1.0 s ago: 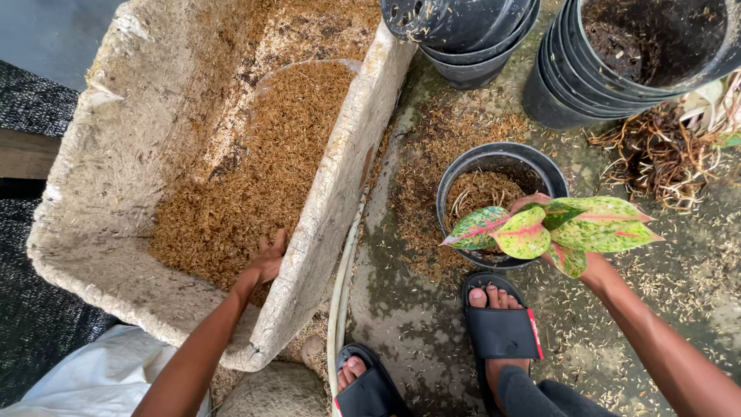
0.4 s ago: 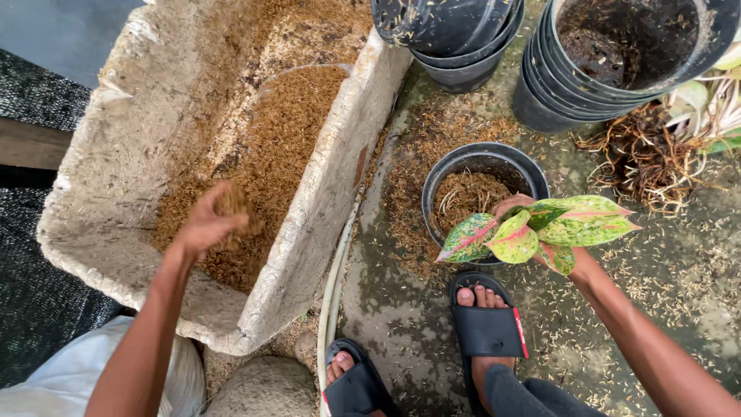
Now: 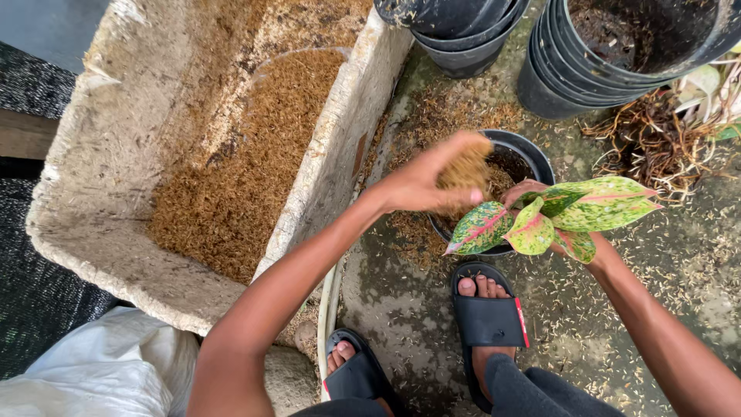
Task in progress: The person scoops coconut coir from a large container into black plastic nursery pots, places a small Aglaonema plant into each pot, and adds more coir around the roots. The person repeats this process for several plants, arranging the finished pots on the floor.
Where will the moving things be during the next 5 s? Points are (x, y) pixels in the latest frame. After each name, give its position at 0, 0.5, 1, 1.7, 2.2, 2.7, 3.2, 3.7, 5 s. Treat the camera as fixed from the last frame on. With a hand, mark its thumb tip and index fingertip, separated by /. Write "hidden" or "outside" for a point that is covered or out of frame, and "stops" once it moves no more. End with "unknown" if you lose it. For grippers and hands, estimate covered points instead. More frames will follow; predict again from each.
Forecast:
Aglaonema plant with green and pink leaves: (546, 217) (541, 212) (565, 210) (501, 198) (513, 199) (508, 186) (537, 189) (548, 176) (546, 194)
handful of brown coir: hidden hidden hidden (372, 108) (508, 153) hidden hidden hidden hidden
left hand: (485, 198)/(495, 144) (235, 125)/(234, 125) (241, 235)/(222, 209) (388, 145)/(391, 75) (514, 169)/(544, 151) (452, 136)/(470, 121) (220, 172)/(189, 152) (280, 220)/(260, 185) (454, 218)/(499, 157)
right hand: (517, 226)/(511, 207) (507, 229)/(502, 207) (527, 216)/(520, 203) (499, 218)/(475, 180) (524, 220)/(504, 183) (519, 198)/(509, 172) (519, 201)/(514, 178) (516, 193)/(514, 177) (513, 205)/(511, 176)

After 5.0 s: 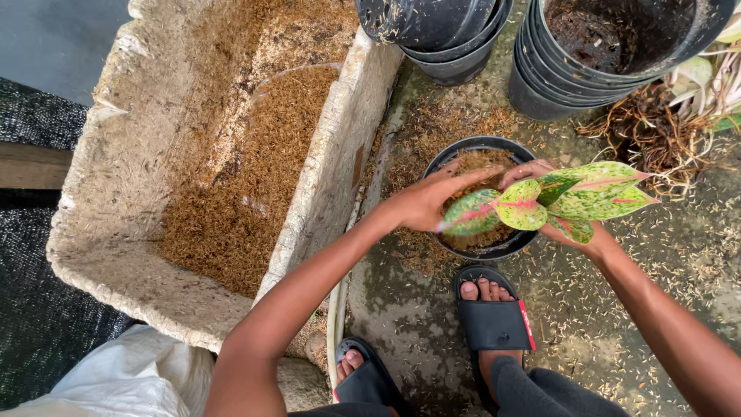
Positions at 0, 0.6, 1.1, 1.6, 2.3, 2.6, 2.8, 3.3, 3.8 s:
Aglaonema plant with green and pink leaves: (542, 202) (516, 197) (543, 209) (535, 196) (497, 153) (512, 151) (518, 149) (506, 154) (485, 176)
handful of brown coir: hidden hidden hidden hidden (309, 225) (503, 237) (501, 237) hidden hidden
left hand: (452, 230)/(492, 167) (407, 184)/(413, 151) (264, 259)/(248, 230) (279, 268)/(256, 233) (333, 241)/(323, 210) (508, 268)/(531, 237) (462, 274)/(502, 243) (516, 256)/(528, 225) (425, 241)/(442, 214)
right hand: (509, 215)/(505, 186) (490, 211)/(482, 193) (508, 208)/(502, 193) (507, 217)/(507, 195) (470, 185)/(476, 162) (485, 186)/(488, 168) (490, 181)/(498, 159) (480, 189)/(492, 170) (488, 230)/(490, 181)

